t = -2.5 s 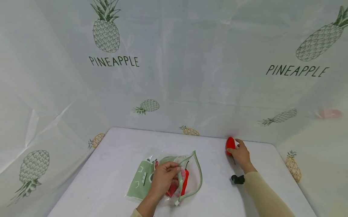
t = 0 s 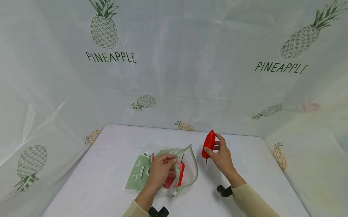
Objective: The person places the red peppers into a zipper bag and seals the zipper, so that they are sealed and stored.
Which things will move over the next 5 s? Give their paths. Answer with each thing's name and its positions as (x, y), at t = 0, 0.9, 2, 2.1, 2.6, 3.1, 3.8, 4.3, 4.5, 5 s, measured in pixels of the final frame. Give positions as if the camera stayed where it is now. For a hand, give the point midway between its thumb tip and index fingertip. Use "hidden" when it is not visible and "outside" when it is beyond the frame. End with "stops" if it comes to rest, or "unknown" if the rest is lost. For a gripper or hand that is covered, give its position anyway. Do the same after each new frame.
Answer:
plump red pepper: (209, 145) (205, 148) (187, 161) (186, 161) (183, 163) (182, 163) (181, 163) hidden hidden hidden
right hand: (213, 143) (209, 146) (188, 161) (187, 161) (183, 162) (179, 163) (182, 161) (181, 171) (187, 163) (192, 148)

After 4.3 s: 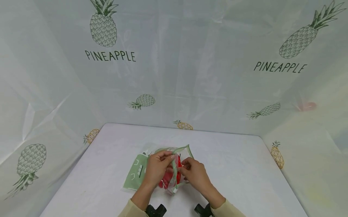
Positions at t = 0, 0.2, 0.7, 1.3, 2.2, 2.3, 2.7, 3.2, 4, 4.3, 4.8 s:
clear zipper bag with green print: (159, 168) (159, 168) (161, 169) (160, 170) (159, 172) (160, 172) (160, 172) (162, 170) (177, 150) (178, 149) (181, 150)
left hand: (176, 157) (176, 158) (177, 160) (179, 168) (181, 173) (178, 176) (168, 199) (178, 205) (159, 164) (159, 159) (159, 159)
right hand: (181, 169) (186, 161) (191, 147) (185, 149) (189, 150) (190, 149) (191, 148) (194, 146) (212, 158) (214, 167) (215, 172)

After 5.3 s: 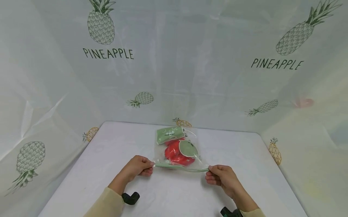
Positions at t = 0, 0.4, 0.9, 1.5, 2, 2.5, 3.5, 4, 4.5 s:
left hand: (153, 168) (153, 168) (155, 169) (157, 172) (158, 172) (158, 172) (161, 175) (161, 175) (159, 173)
right hand: (209, 171) (210, 171) (212, 170) (212, 169) (198, 170) (173, 171) (158, 172) (159, 172) (163, 172)

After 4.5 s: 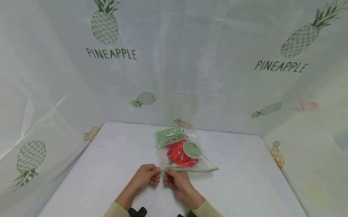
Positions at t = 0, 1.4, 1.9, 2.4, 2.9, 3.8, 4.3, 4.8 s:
left hand: (160, 175) (159, 171) (160, 172) (160, 171) (159, 171) (158, 170) stops
right hand: (165, 174) (169, 171) (169, 172) (170, 171) (172, 172) (176, 172) (179, 172) (183, 172)

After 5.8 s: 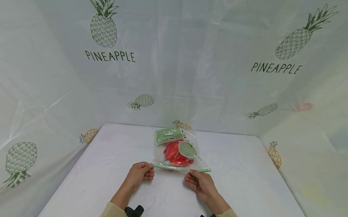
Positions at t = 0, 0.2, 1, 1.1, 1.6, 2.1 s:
left hand: (153, 170) (152, 170) (150, 169) (149, 168) (148, 173) (148, 175)
right hand: (189, 174) (191, 174) (200, 176) (201, 176) (203, 179) (203, 181)

